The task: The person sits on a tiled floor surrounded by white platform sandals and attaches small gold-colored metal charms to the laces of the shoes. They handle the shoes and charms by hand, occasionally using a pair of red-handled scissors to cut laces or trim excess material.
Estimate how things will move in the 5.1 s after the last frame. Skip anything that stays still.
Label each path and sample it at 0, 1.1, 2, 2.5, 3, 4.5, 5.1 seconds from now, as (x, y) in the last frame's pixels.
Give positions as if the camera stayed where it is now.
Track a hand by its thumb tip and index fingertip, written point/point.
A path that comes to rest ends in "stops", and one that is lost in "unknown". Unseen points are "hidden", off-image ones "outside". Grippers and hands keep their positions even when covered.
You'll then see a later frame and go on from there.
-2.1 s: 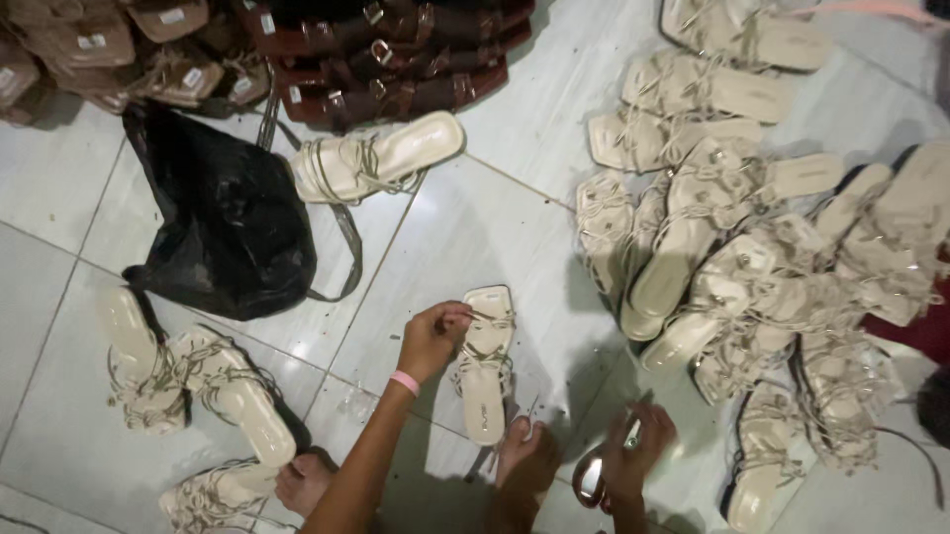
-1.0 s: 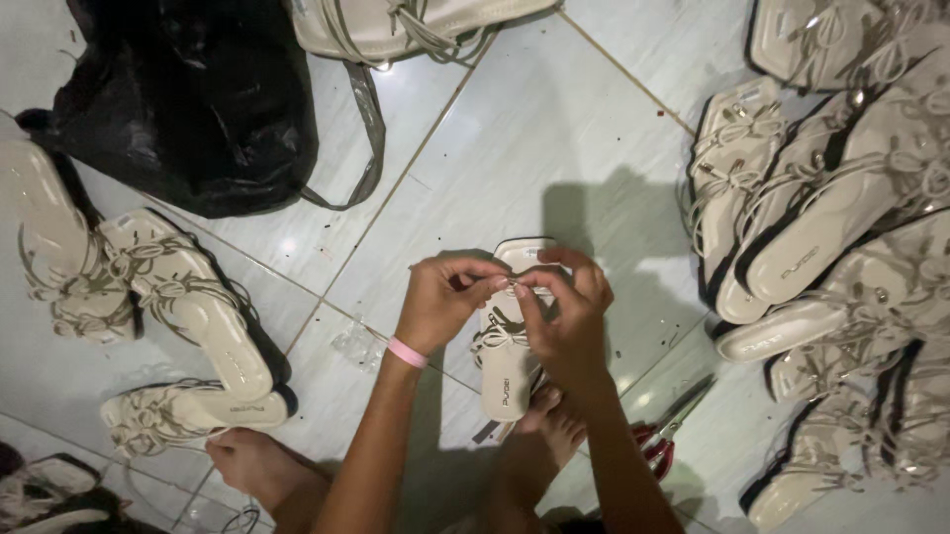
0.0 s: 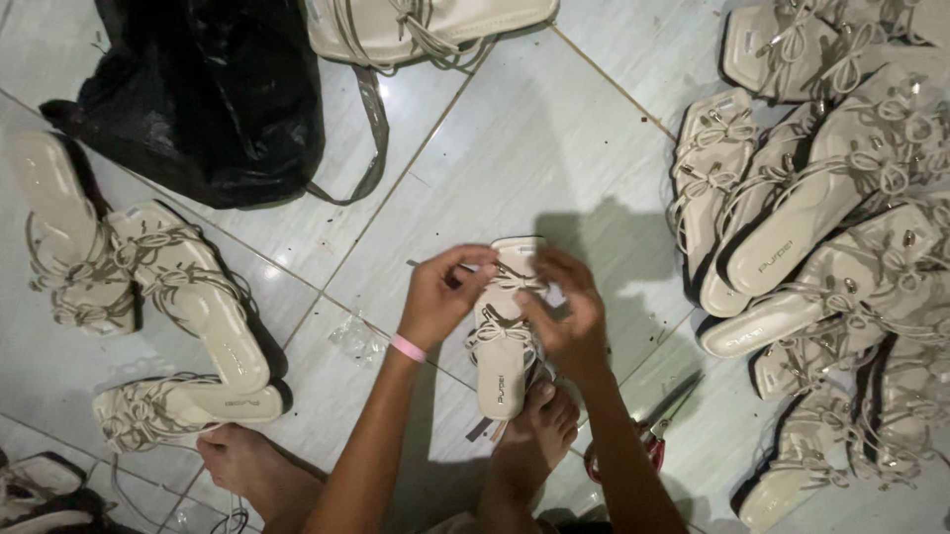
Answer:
cream lace-up sandal: (506, 328) (502, 353) (512, 364) (513, 366) (511, 368) (479, 307) (482, 305)
red-handled scissors: (650, 435) (654, 428) (612, 394) (584, 383) (584, 382) (669, 359) (668, 351)
left hand: (494, 267)/(497, 253) (529, 320)/(535, 310) (541, 327)/(552, 321) (546, 330)/(553, 327) (549, 333)/(556, 329) (489, 263)/(495, 250) (494, 259)/(499, 247)
right hand: (529, 286)/(536, 260) (605, 424)/(619, 431) (605, 407)/(581, 393) (578, 394)/(567, 396) (584, 372)/(564, 386) (649, 381)/(688, 366) (534, 328)/(545, 316)

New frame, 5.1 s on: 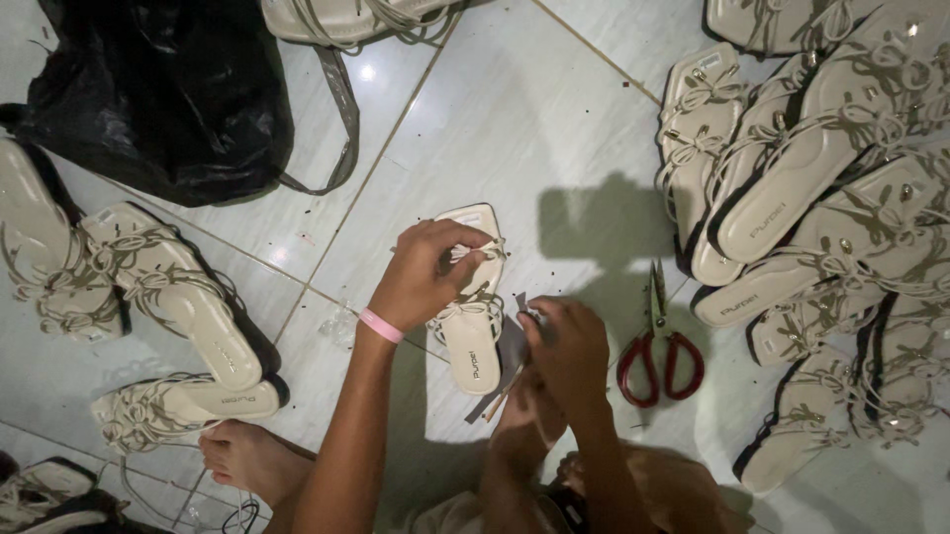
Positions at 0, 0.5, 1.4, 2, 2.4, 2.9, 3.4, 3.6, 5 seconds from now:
cream lace-up sandal: (471, 304) (474, 306) (478, 310) (478, 310) (473, 311) (473, 310) (469, 309) (471, 310) (494, 315)
left hand: (481, 257)/(485, 244) (497, 261)/(497, 256) (506, 262)/(506, 257) (507, 261)/(502, 255) (500, 262)/(500, 259) (502, 262)/(498, 254) (500, 265)/(496, 257) (499, 263)/(495, 253) (525, 268)/(524, 266)
right hand: (526, 320)/(536, 307) (538, 315)/(542, 308) (522, 253)/(532, 240) (520, 255)/(526, 236) (516, 261)/(519, 249) (517, 251)/(514, 246) (511, 258)/(508, 248) (507, 256)/(501, 244) (933, 455)/outside

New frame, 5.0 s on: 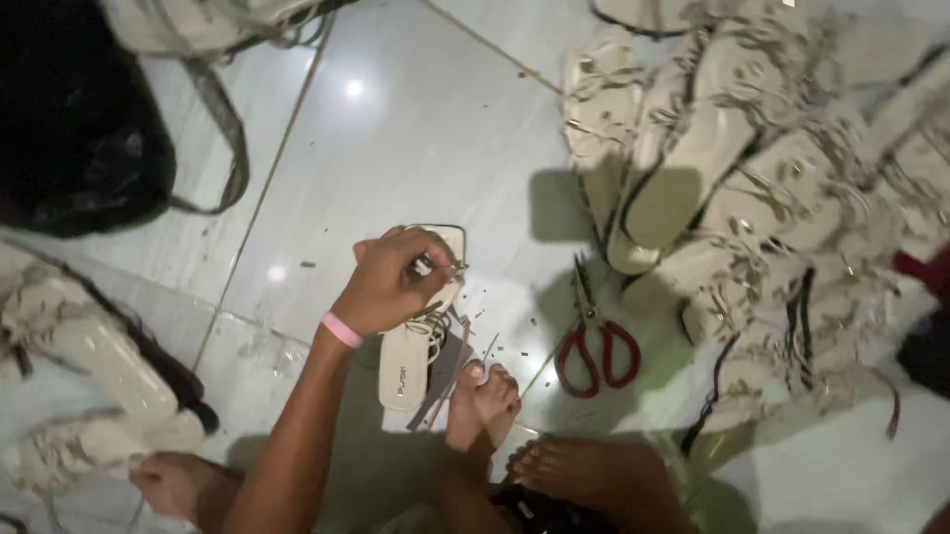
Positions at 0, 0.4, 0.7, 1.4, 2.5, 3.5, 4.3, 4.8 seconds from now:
cream lace-up sandal: (416, 323) (419, 325) (416, 326) (426, 326) (401, 350) stops
small black plastic bag: (928, 353) (928, 353) (945, 349) outside (458, 119) (487, 128) stops
clear packet of gold charms: hidden hidden hidden hidden hidden (552, 249) (533, 284) (513, 275)
left hand: (444, 274)/(444, 272) (444, 277)/(441, 274) (439, 275)/(440, 272) (444, 271)/(442, 267) (443, 298)/(437, 296) stops
right hand: (859, 416)/(899, 413) (807, 415)/(856, 410) unknown

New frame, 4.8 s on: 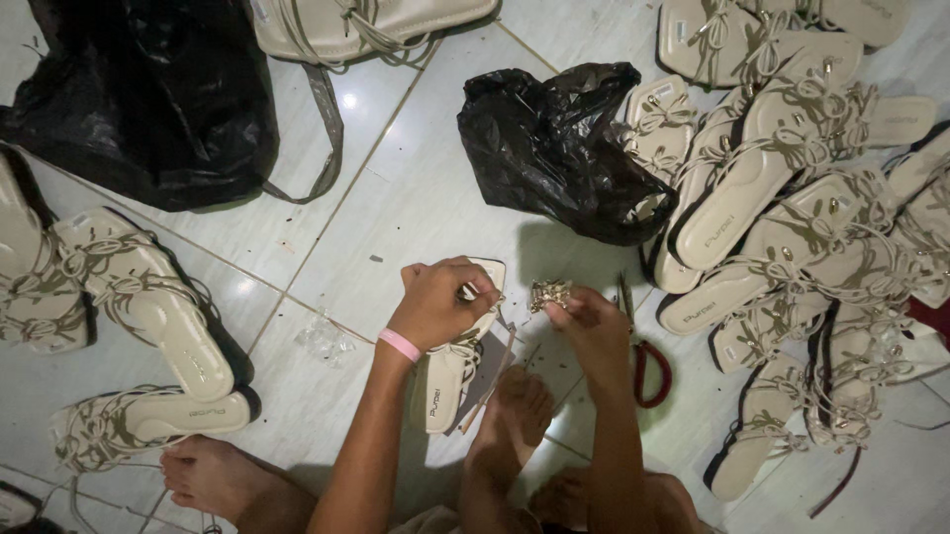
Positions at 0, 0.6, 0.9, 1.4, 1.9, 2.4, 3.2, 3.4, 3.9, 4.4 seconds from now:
clear packet of gold charms: (551, 295) (533, 282) (531, 287) (530, 288) (531, 291) (519, 283) (477, 274) (477, 275) (466, 274) (455, 253)
left hand: (492, 303)/(490, 305) (494, 305)/(487, 303) (485, 293)/(482, 293) (526, 294)/(516, 268) (525, 304)/(509, 285) (519, 305)/(512, 271) (491, 275)/(490, 264) (488, 279)/(484, 263) (477, 278)/(475, 270) (472, 255)/(461, 238)
right hand: (552, 308)/(562, 290) (537, 297)/(546, 275) (535, 300)/(545, 281) (522, 308)/(536, 289) (550, 291)/(543, 286) (536, 297)/(532, 288) (505, 285)/(498, 277) (504, 282)/(498, 278) (494, 281)/(481, 272) (486, 274)/(485, 254)

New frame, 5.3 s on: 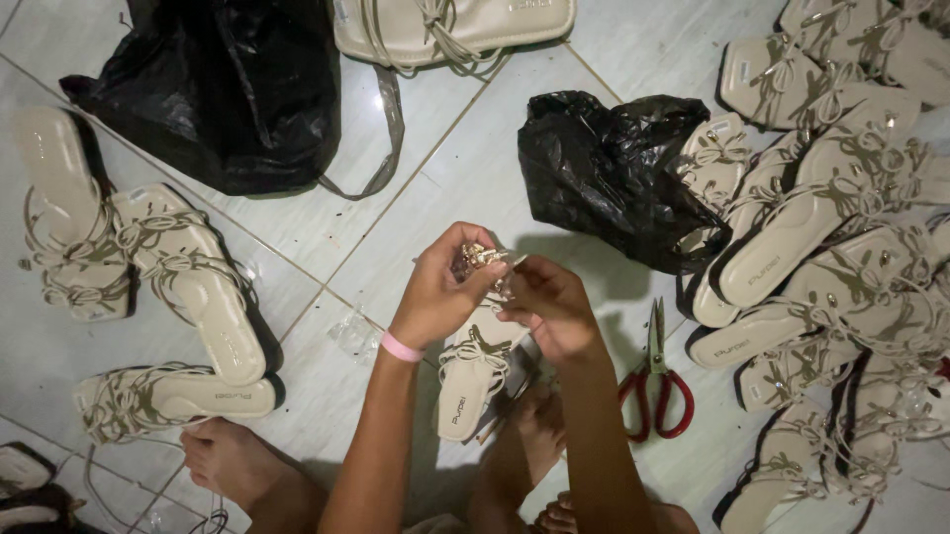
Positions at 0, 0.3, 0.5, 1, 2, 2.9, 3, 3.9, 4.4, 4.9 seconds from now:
clear packet of gold charms: (485, 264) (493, 269) (488, 272) (500, 276) (509, 281) (514, 283) (517, 278) (510, 272) (520, 281) (520, 274)
left hand: (502, 266)/(494, 250) (511, 276)/(504, 260) (505, 277)/(499, 259) (516, 285)/(510, 265) (532, 290)/(528, 270) (529, 290)/(525, 273) (532, 280)/(531, 264) (534, 274)/(525, 257) (537, 282)/(533, 264) (540, 279)/(529, 262)
right hand: (520, 284)/(513, 267) (527, 289)/(535, 267) (522, 293)/(522, 271) (527, 294)/(521, 288) (542, 301)/(536, 284) (562, 296)/(559, 288) (566, 295)/(561, 288) (559, 294)/(555, 278) (550, 318)/(548, 295) (556, 295)/(552, 284)

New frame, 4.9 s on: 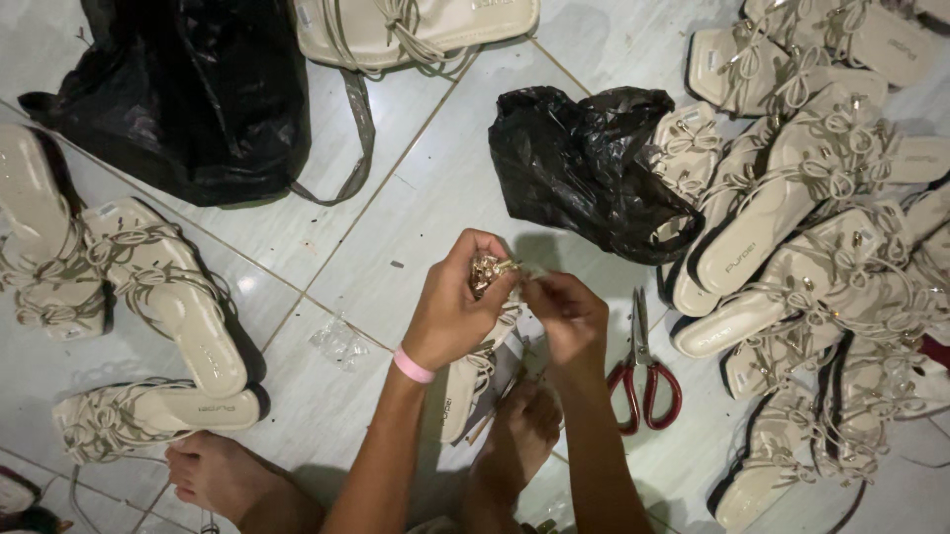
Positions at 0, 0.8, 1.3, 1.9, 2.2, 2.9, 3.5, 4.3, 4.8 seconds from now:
clear packet of gold charms: (494, 270) (504, 286) (514, 307) (535, 312) (530, 306) (551, 315) (550, 316) (563, 330) (571, 341)
left hand: (512, 274)/(501, 257) (520, 294)/(529, 273) (532, 315)/(542, 289) (548, 312)/(554, 296) (545, 307)/(551, 294) (546, 313)/(557, 295) (535, 312)/(561, 275) (548, 331)/(570, 310) (562, 329)/(572, 315)
right hand: (532, 289)/(528, 278) (551, 286)/(545, 280) (561, 302)/(564, 294) (571, 321)/(580, 313) (561, 323)/(575, 299) (571, 314)/(579, 304) (572, 306)/(580, 296) (585, 320)/(595, 316) (594, 324)/(600, 311)

